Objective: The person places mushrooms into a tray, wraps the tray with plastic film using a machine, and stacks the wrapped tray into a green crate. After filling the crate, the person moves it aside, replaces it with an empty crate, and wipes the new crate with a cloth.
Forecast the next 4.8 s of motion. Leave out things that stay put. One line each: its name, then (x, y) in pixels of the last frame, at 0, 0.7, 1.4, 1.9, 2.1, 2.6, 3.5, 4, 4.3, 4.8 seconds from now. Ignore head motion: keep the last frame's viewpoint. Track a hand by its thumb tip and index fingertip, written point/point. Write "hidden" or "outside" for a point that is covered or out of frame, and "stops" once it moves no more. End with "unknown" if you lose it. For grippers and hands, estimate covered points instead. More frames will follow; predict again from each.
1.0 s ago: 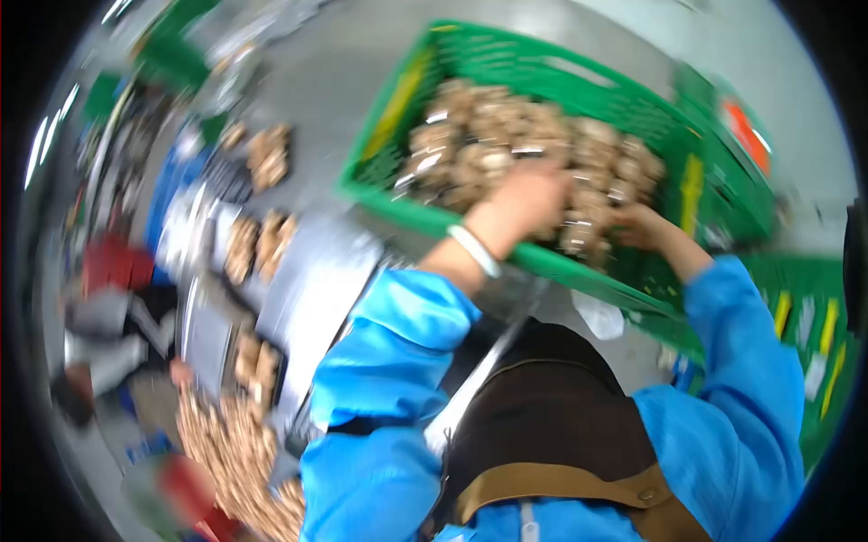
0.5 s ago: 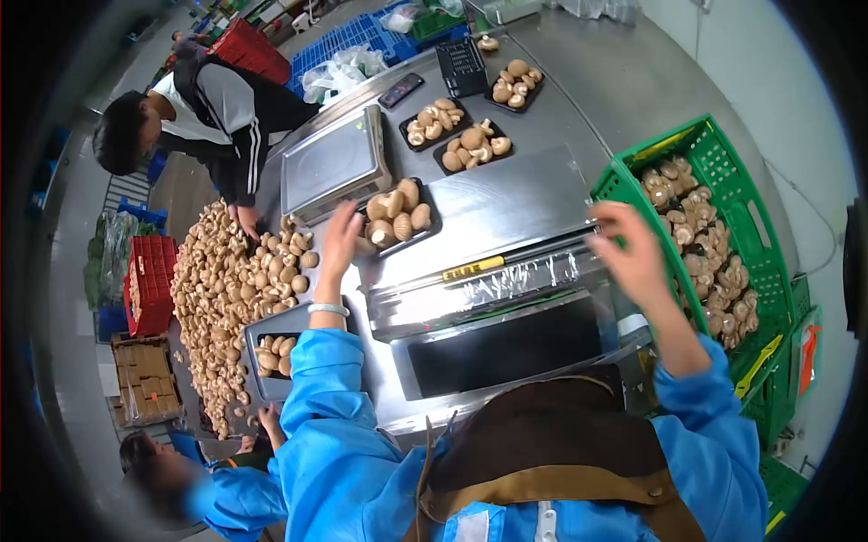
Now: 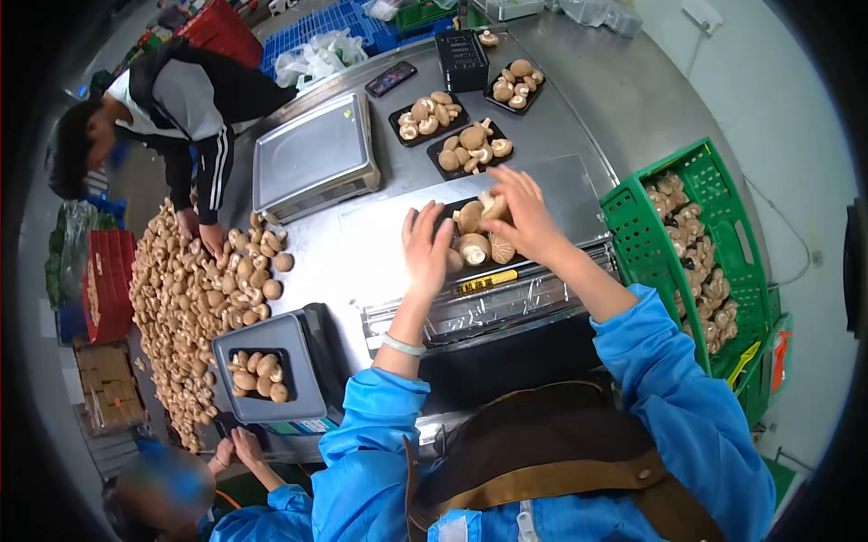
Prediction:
black tray of large brown mushrooms: (477, 233) (476, 241) (496, 243) (480, 255) (491, 278) (524, 374) (550, 385) (560, 468) (440, 430) (313, 402)
clear plastic wrapping film: (491, 309) (491, 309) (510, 296) (482, 262) (491, 282) (521, 350) hidden hidden hidden hidden
left hand: (447, 225)/(440, 208) (437, 205)/(448, 211) (385, 309)/(387, 324) (435, 220)/(431, 219) (440, 255)/(438, 269) (464, 359)/(463, 368) (514, 355)/(527, 340) (554, 451)/(580, 464) (373, 437)/(390, 422) (323, 463)/(323, 439)
right hand: (485, 223)/(492, 188) (491, 227)/(489, 195) (622, 255)/(623, 269) (506, 198)/(508, 200) (526, 229)/(523, 229) (568, 328)/(564, 335) (596, 371)/(598, 368) (609, 441)/(585, 414) (447, 414)/(439, 400) (325, 405)/(324, 379)

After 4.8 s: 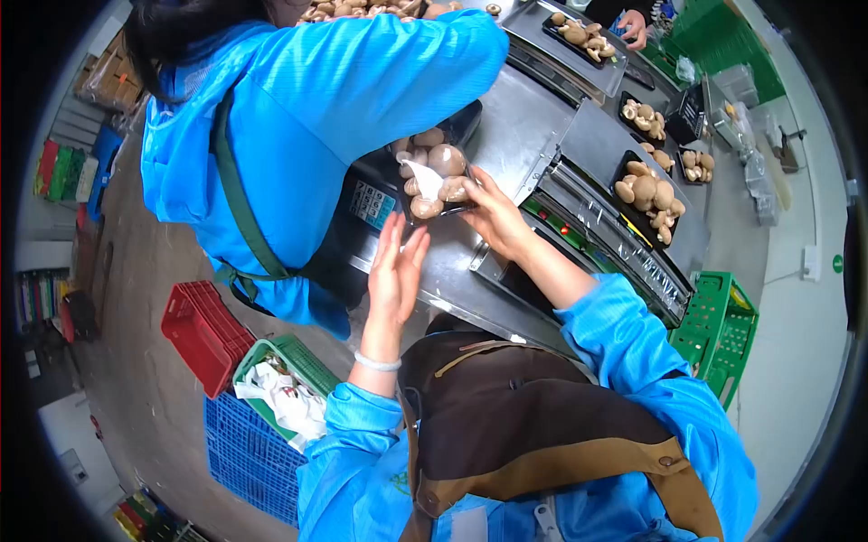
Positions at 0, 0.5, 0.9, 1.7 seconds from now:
black tray of large brown mushrooms: (431, 173) (432, 172) (432, 172) (758, 365)
left hand: (387, 232)/(398, 214) (368, 271)/(382, 270) (358, 247)/(373, 245) (711, 340)/(724, 326)
right hand: (468, 182)/(466, 168) (505, 275)/(494, 264) (515, 225)/(509, 212) (748, 385)/(760, 373)

